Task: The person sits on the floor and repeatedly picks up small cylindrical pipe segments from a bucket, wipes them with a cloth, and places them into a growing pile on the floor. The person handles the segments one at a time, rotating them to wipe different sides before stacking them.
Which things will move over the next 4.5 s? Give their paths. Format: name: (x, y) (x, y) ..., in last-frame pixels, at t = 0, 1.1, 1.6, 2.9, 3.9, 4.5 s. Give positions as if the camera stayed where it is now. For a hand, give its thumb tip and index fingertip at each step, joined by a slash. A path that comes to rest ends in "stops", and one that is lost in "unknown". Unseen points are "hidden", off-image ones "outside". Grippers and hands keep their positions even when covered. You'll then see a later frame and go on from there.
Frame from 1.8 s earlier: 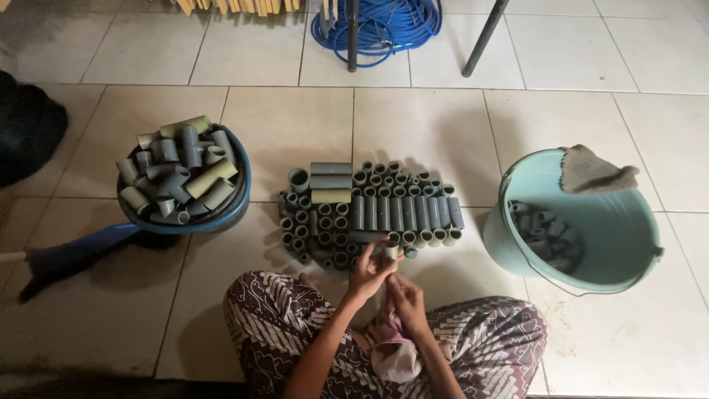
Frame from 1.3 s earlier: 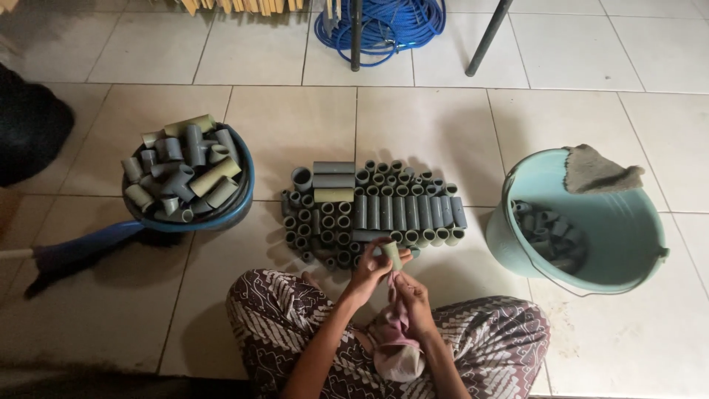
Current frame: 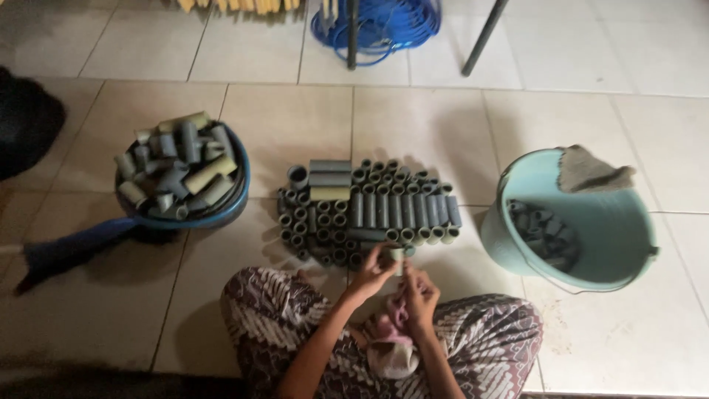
short grey-green pipe segment: (393, 260) (310, 210) (278, 180) (284, 185) stops
pink and beige cloth: (391, 341) (418, 336) stops
left hand: (398, 265)/(395, 246) (320, 215)/(303, 199) (279, 185)/(279, 161) (319, 190)/(322, 189) (515, 252)/(519, 251) (587, 261)/(582, 258)
right hand: (408, 269)/(403, 283) (489, 312)/(484, 311) (484, 305)/(486, 299) (489, 306)/(487, 297) (504, 298)/(503, 294) (502, 295)/(503, 291)

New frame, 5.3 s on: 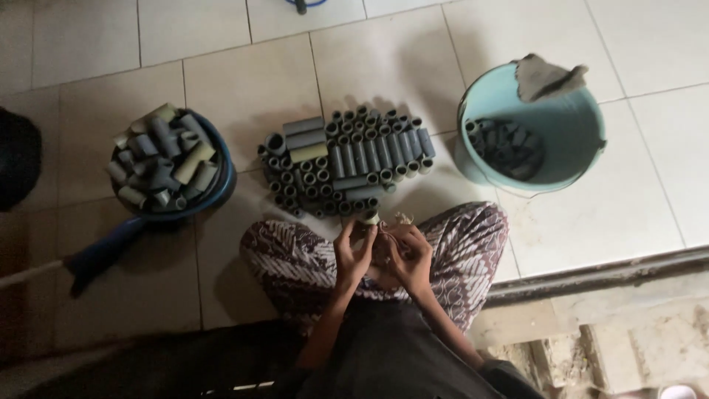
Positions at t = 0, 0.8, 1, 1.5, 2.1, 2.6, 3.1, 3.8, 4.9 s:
grey-green pipe segment with collar: (369, 219) (368, 271) (361, 277) (366, 270) (369, 265) (375, 254) (374, 251) (384, 254) (363, 250)
pink and beige cloth: (388, 246) (392, 259) (388, 259) (389, 262) (386, 276) (385, 294) stops
left hand: (373, 226)/(370, 218) (379, 282)/(373, 259) (376, 291)/(364, 263) (376, 280)/(356, 252) (371, 270)/(356, 247) (383, 265)/(364, 238) (385, 271)/(368, 233) (389, 276)/(378, 235) (370, 268)/(364, 233)
right hand: (382, 234)/(382, 236) (383, 269)/(386, 266) (381, 280)/(386, 276) (379, 274)/(385, 275) (382, 290)/(374, 286) (387, 282)/(380, 278) (391, 279)/(382, 262) (397, 279)/(386, 272) (379, 274)/(372, 282)

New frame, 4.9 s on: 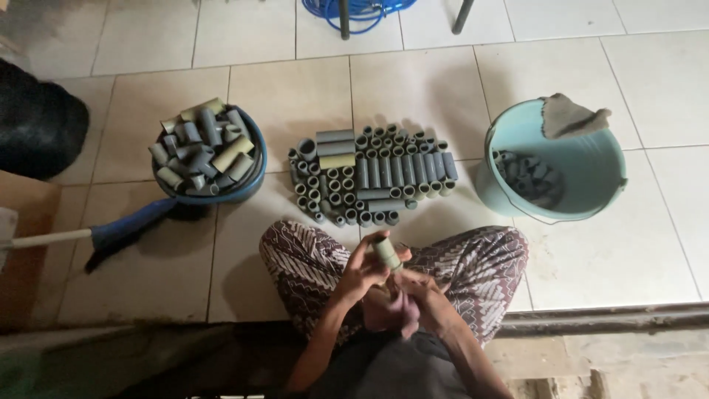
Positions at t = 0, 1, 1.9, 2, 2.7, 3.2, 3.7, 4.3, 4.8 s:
grey-green pipe segment with collar: (387, 253) (385, 203) (390, 206) (393, 206) (390, 202) (388, 209) (389, 211) (386, 212) (385, 207)
pink and beige cloth: (394, 309) (393, 265) (394, 256) (397, 255) (392, 253) (388, 253) (391, 244) (389, 240) (392, 232)
left hand: (391, 271)/(389, 236) (396, 215)/(382, 191) (394, 215)/(389, 194) (393, 217)/(390, 192) (394, 214)/(385, 193) (390, 220)/(388, 196) (397, 224)/(392, 195) (390, 215)/(386, 204) (385, 206)/(384, 201)
right hand: (398, 278)/(391, 286) (399, 228)/(389, 226) (400, 224)/(390, 216) (401, 225)/(394, 222) (398, 218)/(394, 226) (397, 228)/(391, 226) (401, 215)/(398, 202) stops

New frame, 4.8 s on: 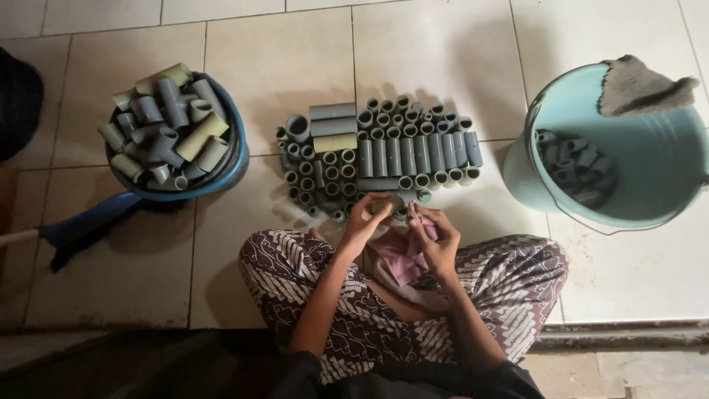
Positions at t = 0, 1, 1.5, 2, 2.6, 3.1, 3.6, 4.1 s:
grey-green pipe segment with collar: (392, 207) (374, 199) (376, 199) (382, 202) (391, 207) (397, 205) (386, 206) (390, 211)
pink and beige cloth: (401, 255) (369, 256) (369, 256) (369, 256) (375, 265) (379, 264) (375, 259) (369, 271)
left hand: (392, 206)/(391, 198) (381, 201)/(377, 190) (379, 199)/(369, 180) (393, 213)/(382, 188) (397, 214)/(390, 187) (397, 213)/(394, 192) (390, 215)/(387, 192) (390, 222)/(390, 200)
right hand: (408, 221)/(415, 208) (387, 205)/(382, 195) (393, 202)/(392, 199) (388, 226)/(403, 203) (393, 232)/(412, 219) (403, 225)/(422, 217) (395, 228)/(409, 218) (393, 235)/(408, 238)

